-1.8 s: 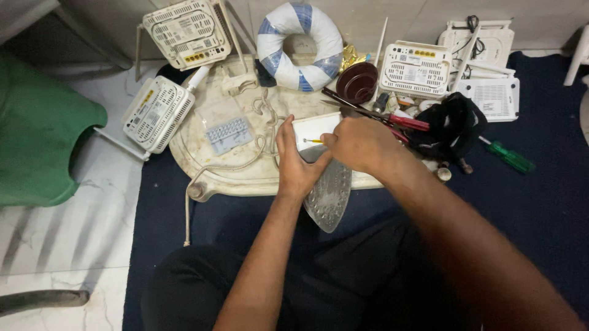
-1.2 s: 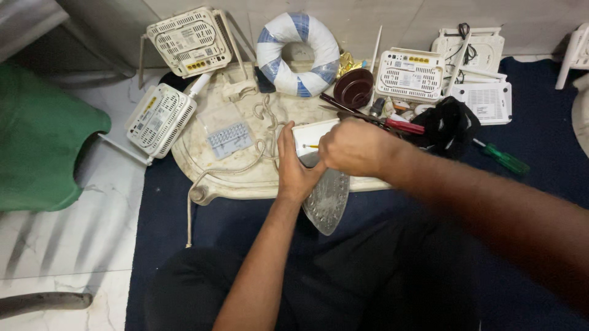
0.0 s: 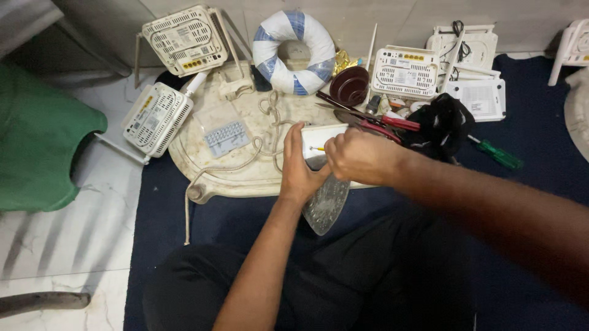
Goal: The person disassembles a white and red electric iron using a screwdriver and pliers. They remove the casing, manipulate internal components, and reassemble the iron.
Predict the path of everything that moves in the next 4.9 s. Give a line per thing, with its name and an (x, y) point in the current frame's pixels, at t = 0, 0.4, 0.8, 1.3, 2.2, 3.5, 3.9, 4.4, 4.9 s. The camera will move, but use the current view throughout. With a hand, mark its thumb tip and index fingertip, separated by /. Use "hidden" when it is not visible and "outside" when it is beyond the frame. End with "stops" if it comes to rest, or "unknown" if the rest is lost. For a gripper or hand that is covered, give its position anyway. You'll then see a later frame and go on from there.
yellow screwdriver: (331, 151) (337, 151) (338, 152) (339, 169) (334, 154) (330, 160) (333, 155) stops
left hand: (335, 162)/(302, 121) (338, 166)/(308, 122) (338, 164)/(307, 122) (327, 162)/(304, 122) (333, 161)/(300, 121) (322, 162)/(294, 120) (334, 157)/(299, 121) (332, 160)/(300, 120) (335, 164)/(298, 122)
right hand: (350, 156)/(349, 146) (335, 153)/(351, 166) (345, 165)/(353, 160) (324, 162)/(335, 174) (335, 162)/(349, 161) (320, 156)/(327, 167) (324, 154)/(340, 166) (340, 157)/(343, 150) (334, 153)/(340, 166)

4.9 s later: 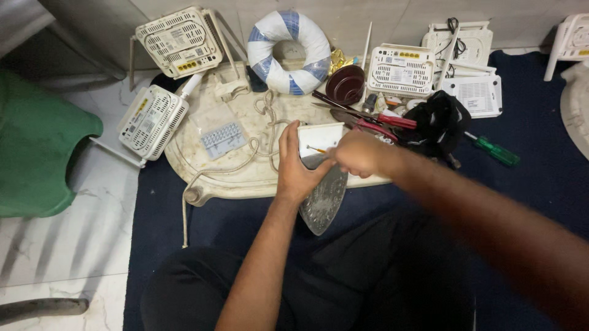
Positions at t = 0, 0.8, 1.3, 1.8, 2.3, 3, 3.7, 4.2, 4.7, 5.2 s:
yellow screwdriver: (333, 154) (337, 153) (361, 147) (361, 154) (356, 152) (357, 140) (350, 135) (357, 128) (354, 134) (355, 136)
left hand: (333, 163)/(294, 120) (335, 159)/(297, 120) (333, 163)/(299, 118) (327, 158)/(306, 116) (338, 155)/(311, 120) (334, 154)/(306, 120) stops
right hand: (332, 151)/(338, 164) (348, 162)/(351, 152) (353, 153)/(359, 145) (355, 158)/(360, 150) (350, 157)/(351, 147) (358, 143)/(363, 127) (346, 141)/(352, 125) (358, 130)/(366, 114) (348, 139)/(357, 123) (348, 139)/(360, 126)

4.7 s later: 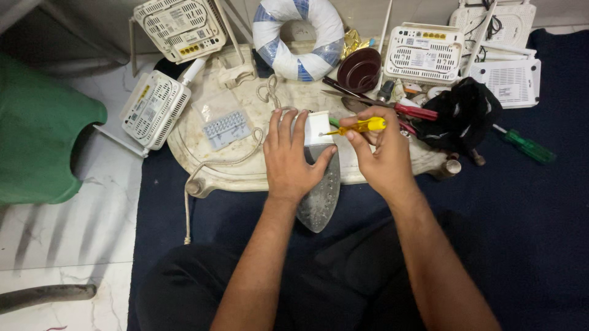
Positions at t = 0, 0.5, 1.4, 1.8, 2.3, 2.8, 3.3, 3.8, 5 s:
yellow screwdriver: (357, 128) (357, 130) (348, 136) (344, 139) (346, 136) (347, 138) (351, 135) (357, 132) (348, 122)
left hand: (334, 148)/(303, 111) (334, 149)/(304, 111) (333, 148)/(301, 111) (333, 148)/(301, 111) (331, 147)/(299, 110) (331, 146)/(299, 110) (331, 146)/(297, 111) (331, 146)/(298, 111) (331, 148)/(311, 139)
right hand: (350, 133)/(360, 116) (350, 133)/(364, 119) (351, 136)/(356, 123) (348, 145)/(352, 131) (346, 140)/(352, 120) (344, 141)/(356, 119) (352, 138)/(368, 128) (357, 131)/(378, 107) (336, 130)/(347, 115)

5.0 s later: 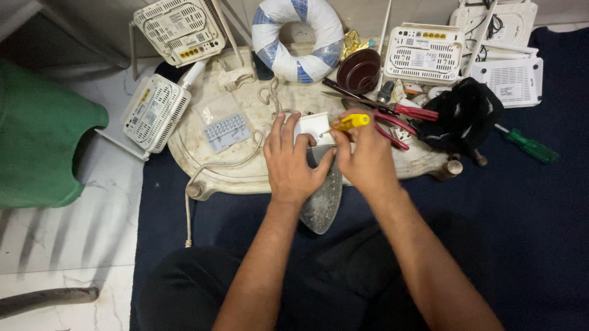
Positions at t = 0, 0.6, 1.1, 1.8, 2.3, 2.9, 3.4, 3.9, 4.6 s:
yellow screwdriver: (348, 124) (362, 115) (365, 116) (353, 130) (356, 142) (366, 123) (336, 154) (366, 118) (331, 135)
left hand: (331, 150)/(311, 141) (332, 152)/(312, 143) (340, 164)/(315, 141) (338, 165)/(317, 140) (338, 165)/(317, 140) (340, 165)/(313, 141) (331, 161)/(314, 140) (339, 165)/(312, 143) (324, 158)/(282, 123)
right hand: (335, 132)/(347, 116) (355, 117)/(362, 107) (357, 117)/(363, 106) (340, 134)/(343, 127) (343, 139)/(350, 135) (359, 123)/(364, 117) (331, 150)/(332, 142) (357, 121)/(363, 113) (320, 142)/(323, 129)

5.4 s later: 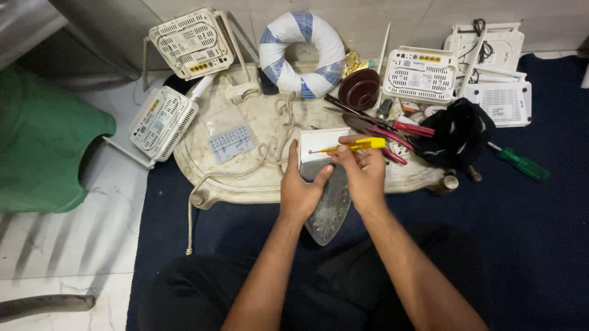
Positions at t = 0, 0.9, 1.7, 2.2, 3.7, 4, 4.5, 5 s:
yellow screwdriver: (351, 146) (359, 153) (337, 166) (341, 164) (333, 169) (327, 167) stops
left hand: (329, 171)/(293, 143) (333, 171)/(311, 138) (320, 164)/(298, 133) (322, 164)/(297, 132) (325, 168)/(294, 131) (320, 170)/(292, 129) (320, 171)/(288, 130) (325, 168)/(293, 129)
right hand: (343, 145)/(343, 140) (355, 150)/(358, 143) (328, 167)/(341, 155) (330, 165)/(347, 156) (324, 166)/(338, 178) (321, 171)/(336, 174) (337, 169)/(341, 163) (326, 163)/(337, 175)

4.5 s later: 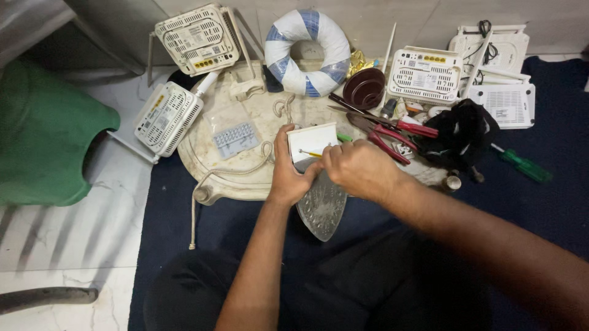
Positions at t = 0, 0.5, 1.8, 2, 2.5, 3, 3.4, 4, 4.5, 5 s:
yellow screwdriver: (328, 158) (332, 158) (338, 163) (339, 160) (341, 160) (340, 164) (338, 168) (347, 172) (338, 165) (341, 162)
left hand: (323, 166)/(292, 124) (328, 163)/(296, 124) (333, 165)/(305, 125) (336, 167)/(305, 125) (333, 166)/(306, 124) (338, 166)/(310, 126) (331, 167)/(309, 124) (329, 169)/(309, 124) (334, 166)/(309, 125) (334, 169)/(309, 127)
right hand: (340, 164)/(344, 158) (328, 158)/(339, 171) (336, 163)/(338, 177) (337, 168)/(347, 167) (331, 164)/(342, 163) (337, 162)/(347, 177) (346, 178)/(349, 172) (341, 162)/(339, 179) (337, 166)/(346, 176) (340, 171)/(355, 169)

